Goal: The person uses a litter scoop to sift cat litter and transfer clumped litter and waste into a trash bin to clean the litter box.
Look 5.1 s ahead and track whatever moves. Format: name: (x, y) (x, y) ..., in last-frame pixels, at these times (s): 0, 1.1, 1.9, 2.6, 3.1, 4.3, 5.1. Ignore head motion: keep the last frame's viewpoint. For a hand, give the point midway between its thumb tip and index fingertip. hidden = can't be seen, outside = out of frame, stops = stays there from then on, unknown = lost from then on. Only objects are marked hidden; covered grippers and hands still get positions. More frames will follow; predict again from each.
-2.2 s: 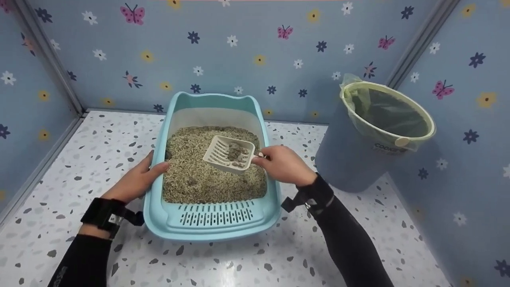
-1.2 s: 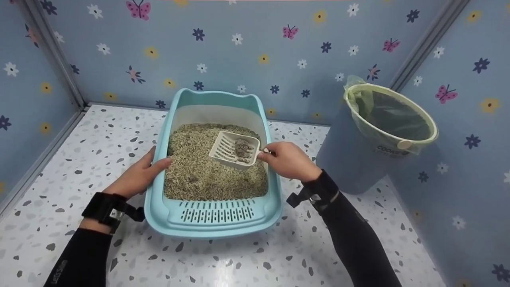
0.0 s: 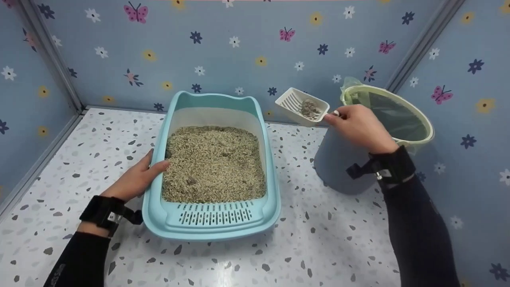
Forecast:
white slotted litter scoop: (303, 107) (380, 98) (373, 105) (377, 99) (321, 103) (253, 176) (250, 180)
bunch of brown litter clumps: (310, 110) (386, 101) hidden hidden hidden hidden hidden
right hand: (326, 120) (395, 111) (397, 119) (406, 107) (342, 110) (247, 145) (246, 164)

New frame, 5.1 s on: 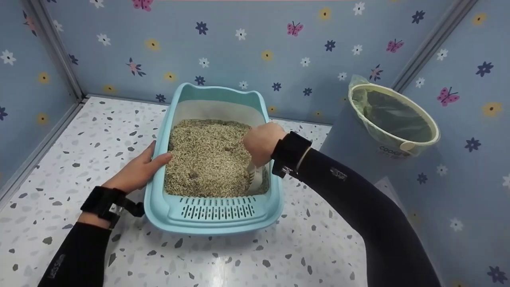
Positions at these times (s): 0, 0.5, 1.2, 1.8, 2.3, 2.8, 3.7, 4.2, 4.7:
white slotted litter scoop: (253, 175) (237, 178) (208, 175) (197, 170) (193, 167) (192, 166) (186, 163) (188, 156) (190, 147)
small gray-brown litter clumps: (194, 175) (194, 175) (184, 168) (180, 161) (180, 157) (178, 160) (175, 157) (176, 150) (182, 140)
right hand: (250, 159) (240, 160) (225, 164) (212, 165) (210, 161) (212, 160) (210, 157) (211, 154) (215, 147)

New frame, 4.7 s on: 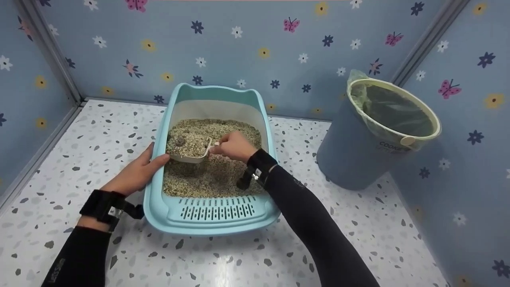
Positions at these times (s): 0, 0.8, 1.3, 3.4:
white slotted litter scoop: (189, 147) (203, 132) (211, 130) (229, 149)
small gray-brown litter clumps: (180, 141) (197, 124) (207, 125) hidden
right hand: (214, 147) (225, 138) (236, 138) (249, 152)

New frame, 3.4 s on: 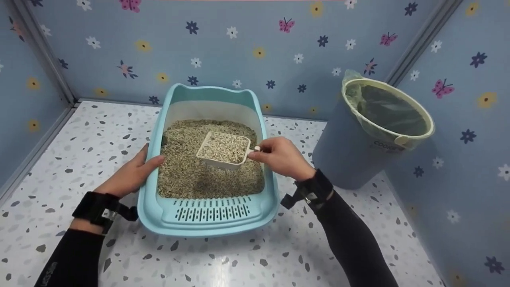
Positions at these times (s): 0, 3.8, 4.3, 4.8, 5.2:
white slotted litter scoop: (225, 150) (224, 166) (232, 162) (242, 156) (266, 129)
small gray-brown litter clumps: hidden (228, 167) (226, 159) (236, 154) (260, 124)
right hand: (244, 153) (249, 164) (251, 163) (263, 158) (291, 136)

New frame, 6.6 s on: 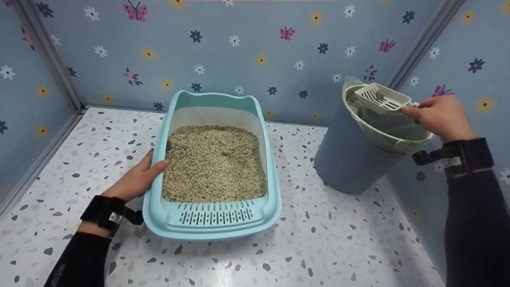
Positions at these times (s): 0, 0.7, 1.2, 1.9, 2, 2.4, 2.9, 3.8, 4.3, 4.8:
white slotted litter scoop: (383, 98) (385, 110) (386, 112) (380, 111) (379, 111) (383, 103) (321, 99) (254, 151) (251, 151) (247, 150)
right hand: (400, 112) (400, 120) (414, 119) (408, 110) (408, 110) (416, 108) (346, 99) (247, 124) stops

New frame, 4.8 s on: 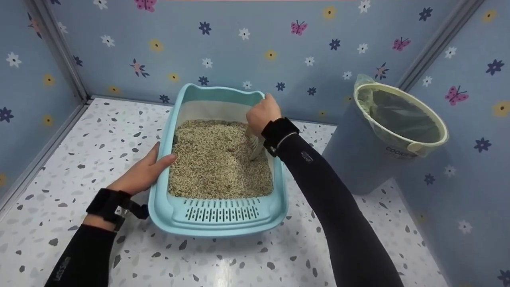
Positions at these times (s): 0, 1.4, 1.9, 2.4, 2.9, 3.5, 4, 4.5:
white slotted litter scoop: (254, 147) (226, 140) (219, 139) (213, 139) (210, 141) (205, 140) (201, 143) (198, 144)
right hand: (253, 121) (237, 125) (230, 127) (225, 129) (222, 133) (217, 136) stops

